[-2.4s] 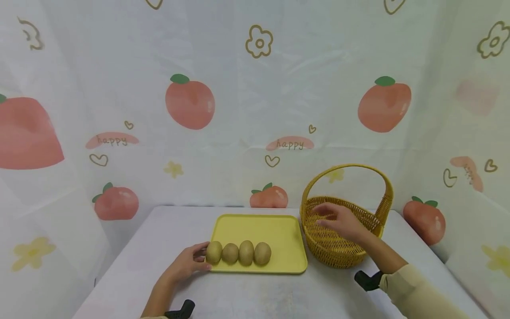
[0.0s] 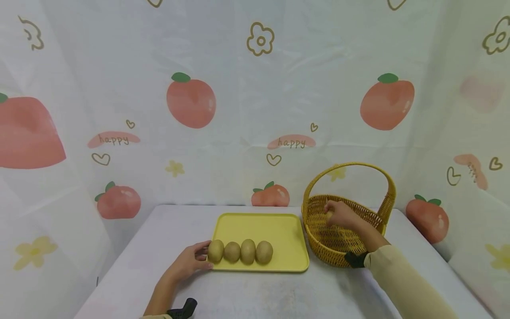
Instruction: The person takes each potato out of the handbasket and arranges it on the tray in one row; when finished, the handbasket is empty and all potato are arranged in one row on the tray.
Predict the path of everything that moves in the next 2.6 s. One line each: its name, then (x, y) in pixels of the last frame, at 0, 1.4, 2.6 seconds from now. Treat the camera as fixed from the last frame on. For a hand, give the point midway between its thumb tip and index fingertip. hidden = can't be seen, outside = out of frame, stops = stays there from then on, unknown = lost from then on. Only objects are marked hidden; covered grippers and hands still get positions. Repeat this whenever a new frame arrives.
yellow-brown oval potato: (331, 216) (285, 250) (281, 252)
right hand: (325, 221) (280, 251) (275, 252)

